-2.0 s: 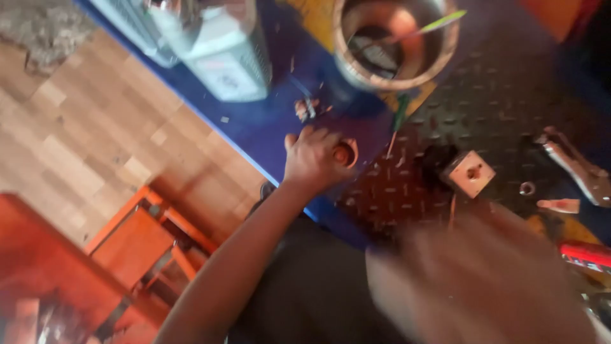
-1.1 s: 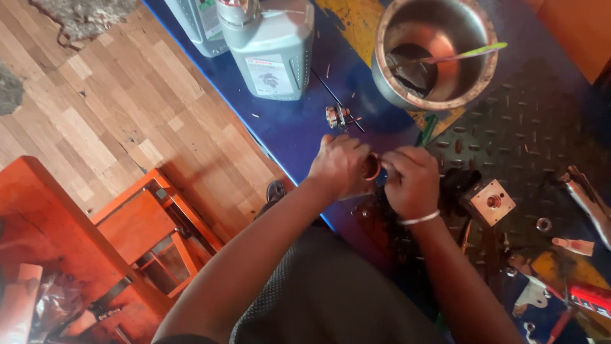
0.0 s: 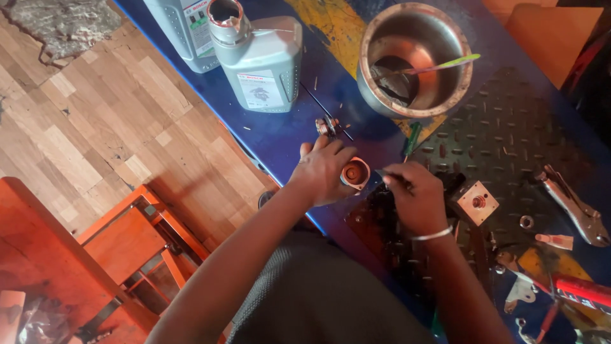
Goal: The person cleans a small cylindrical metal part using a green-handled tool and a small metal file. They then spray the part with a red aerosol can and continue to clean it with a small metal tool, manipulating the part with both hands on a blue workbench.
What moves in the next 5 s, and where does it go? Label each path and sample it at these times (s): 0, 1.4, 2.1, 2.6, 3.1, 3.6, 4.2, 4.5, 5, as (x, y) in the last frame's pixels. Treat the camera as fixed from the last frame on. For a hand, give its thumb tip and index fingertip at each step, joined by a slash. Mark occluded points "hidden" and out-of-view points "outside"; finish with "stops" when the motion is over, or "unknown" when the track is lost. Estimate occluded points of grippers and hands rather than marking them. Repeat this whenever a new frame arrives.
small flat metal file: (390, 176) (373, 163) hidden hidden hidden hidden hidden hidden hidden
left hand: (352, 192)/(354, 151) (362, 185)/(363, 151) (365, 183)/(362, 156) (367, 184)/(364, 156) (366, 185)/(364, 158) (368, 184)/(365, 158) (367, 186)/(364, 160) (369, 183)/(365, 157) (369, 181)/(364, 160)
right hand: (388, 178)/(389, 169) (377, 163)/(376, 159) (376, 173)/(376, 168) (376, 174)/(377, 169) (378, 169)/(378, 164) (377, 173)/(377, 167) (378, 171)/(377, 165) (376, 174)/(376, 170) (375, 168)/(374, 164)

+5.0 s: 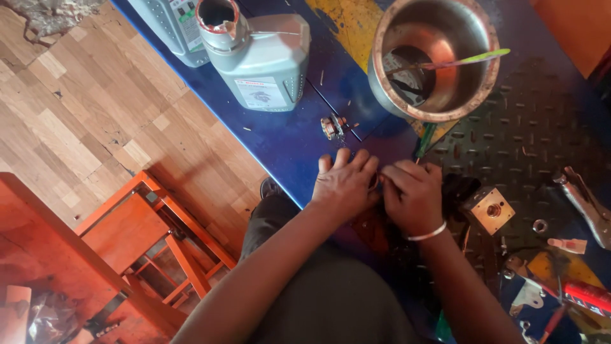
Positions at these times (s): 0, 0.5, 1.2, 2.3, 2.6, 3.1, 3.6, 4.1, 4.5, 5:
small flat metal file: hidden hidden hidden (381, 192) (411, 194) (383, 173) (381, 180) (379, 188) (380, 185) (381, 182)
left hand: (377, 188)/(372, 166) (376, 192)/(371, 166) (376, 194)/(369, 170) (378, 194)/(372, 171) (378, 201)/(368, 162) (364, 202)/(367, 163) (375, 199)/(373, 167) (377, 196)/(372, 162) (379, 183)/(373, 161) (382, 188)/(373, 161)
right hand: (384, 177)/(384, 173) (383, 176)/(382, 172) (392, 186)/(382, 179) (396, 195)/(386, 191) (407, 195)/(407, 185) (392, 176)/(389, 171) (396, 180)/(387, 173) (400, 183)/(391, 177) (395, 170)/(385, 160) (399, 180)/(389, 173)

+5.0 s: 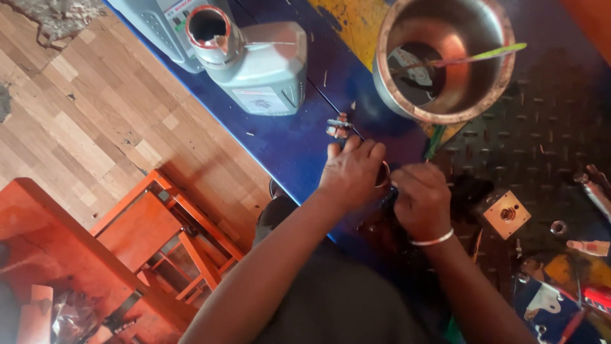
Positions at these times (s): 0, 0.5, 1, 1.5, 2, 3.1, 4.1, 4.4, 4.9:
small cylindrical metal housing: (381, 175) (384, 176) (383, 176) (376, 183) (376, 184) (374, 183) (391, 185) stops
small flat metal file: (387, 183) (396, 187) (405, 191) (414, 191) (387, 176) (381, 198) (405, 180) (403, 184) (402, 187)
left hand: (388, 188)/(379, 160) (387, 185)/(381, 158) (383, 183)/(377, 159) (382, 204)/(372, 169) (378, 198)/(369, 175) (373, 204)/(375, 167) (391, 186)/(381, 177) (391, 191)/(379, 181) (390, 189)/(376, 178)
right hand: (405, 181)/(395, 174) (404, 183)/(396, 178) (416, 191)/(412, 187) (409, 188)/(413, 179) (402, 183)/(392, 173) (402, 202)/(390, 193) (409, 183)/(408, 175) (405, 186)/(404, 177) (404, 188)/(401, 179)

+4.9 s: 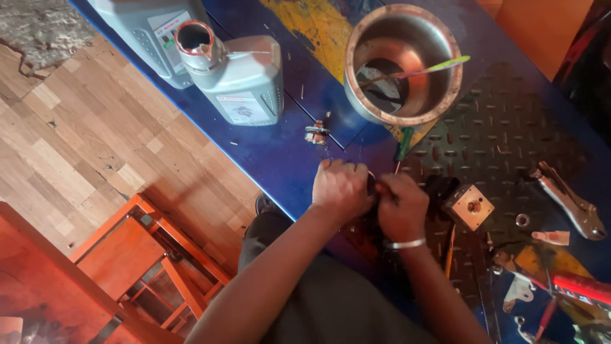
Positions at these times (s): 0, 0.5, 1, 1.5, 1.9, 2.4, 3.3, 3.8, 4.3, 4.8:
small cylindrical metal housing: (370, 184) (350, 191) (351, 198) (347, 200) (348, 198) (347, 199) (339, 212) (340, 223) (347, 230) (344, 219)
small flat metal file: (384, 187) (398, 195) (394, 202) (368, 197) (369, 204) (371, 213) (363, 212) (358, 229) (368, 229) (344, 232)
left hand: (373, 190)/(360, 181) (355, 212)/(340, 168) (352, 225)/(335, 189) (353, 218)/(346, 183) (349, 214)/(343, 185) (354, 212)/(342, 189) (344, 211)/(348, 192) (346, 228)/(351, 197) (351, 224)/(354, 202) (347, 227)/(355, 201)
right hand: (386, 188)/(382, 180) (395, 194)/(395, 183) (388, 198)/(390, 192) (370, 197)/(370, 190) (363, 213)/(361, 206) (370, 214)/(368, 206) (374, 219)/(372, 205) (348, 231)/(352, 232) (359, 230)/(361, 227) (352, 237)/(347, 237)

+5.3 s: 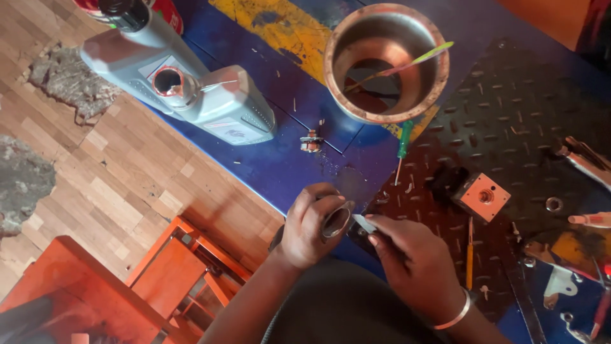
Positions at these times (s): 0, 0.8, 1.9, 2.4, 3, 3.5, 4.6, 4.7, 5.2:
small cylindrical metal housing: (334, 220) (337, 222) (334, 226) (319, 254) (313, 259) (317, 261) (310, 266) (307, 266) (312, 276)
small flat metal file: (367, 226) (347, 241) (364, 236) (350, 249) (344, 248) (336, 246) (336, 251) (335, 253) (333, 255)
left hand: (351, 210)/(339, 196) (355, 208)/(341, 213) (350, 226)/(336, 207) (334, 227)/(312, 233) (326, 235)/(309, 237) (331, 244)/(320, 231) (324, 240)/(311, 231) (322, 240)/(307, 231) (325, 247)/(310, 241)
right hand: (376, 235)/(373, 214) (353, 250)/(344, 236) (366, 253)/(362, 228) (358, 253)/(355, 235) (346, 251)/(345, 235) (341, 251)/(343, 237) (341, 256)/(342, 241) (340, 262)/(339, 246) (337, 262)/(338, 249)

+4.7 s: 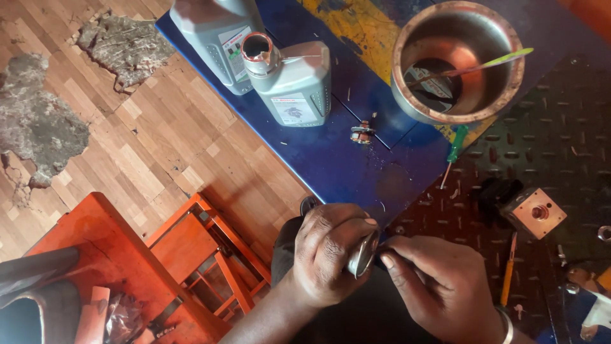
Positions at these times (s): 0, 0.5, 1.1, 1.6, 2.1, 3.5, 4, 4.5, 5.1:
small cylindrical metal housing: (361, 254) (365, 265) (370, 266) (377, 280) (382, 289) (384, 285) (384, 277) (384, 273) (376, 268)
small flat metal file: (383, 248) (383, 249) (386, 255) (397, 295) (403, 296) (397, 275) (399, 265) (397, 268) (406, 260)
left hand: (376, 232)/(369, 219) (379, 239)/(372, 229) (384, 246)/(378, 235) (399, 278)/(383, 247) (401, 281)/(387, 253) (393, 257)/(388, 247) (392, 254)/(389, 244) (389, 250)/(389, 239) (395, 247)/(378, 238)
right hand: (386, 257)/(388, 242) (386, 256)/(390, 244) (394, 266)/(392, 257) (395, 297)/(403, 284) (411, 301)/(403, 283) (406, 285)/(407, 271) (407, 276)/(409, 259) (401, 281)/(402, 267) (416, 275)/(418, 256)

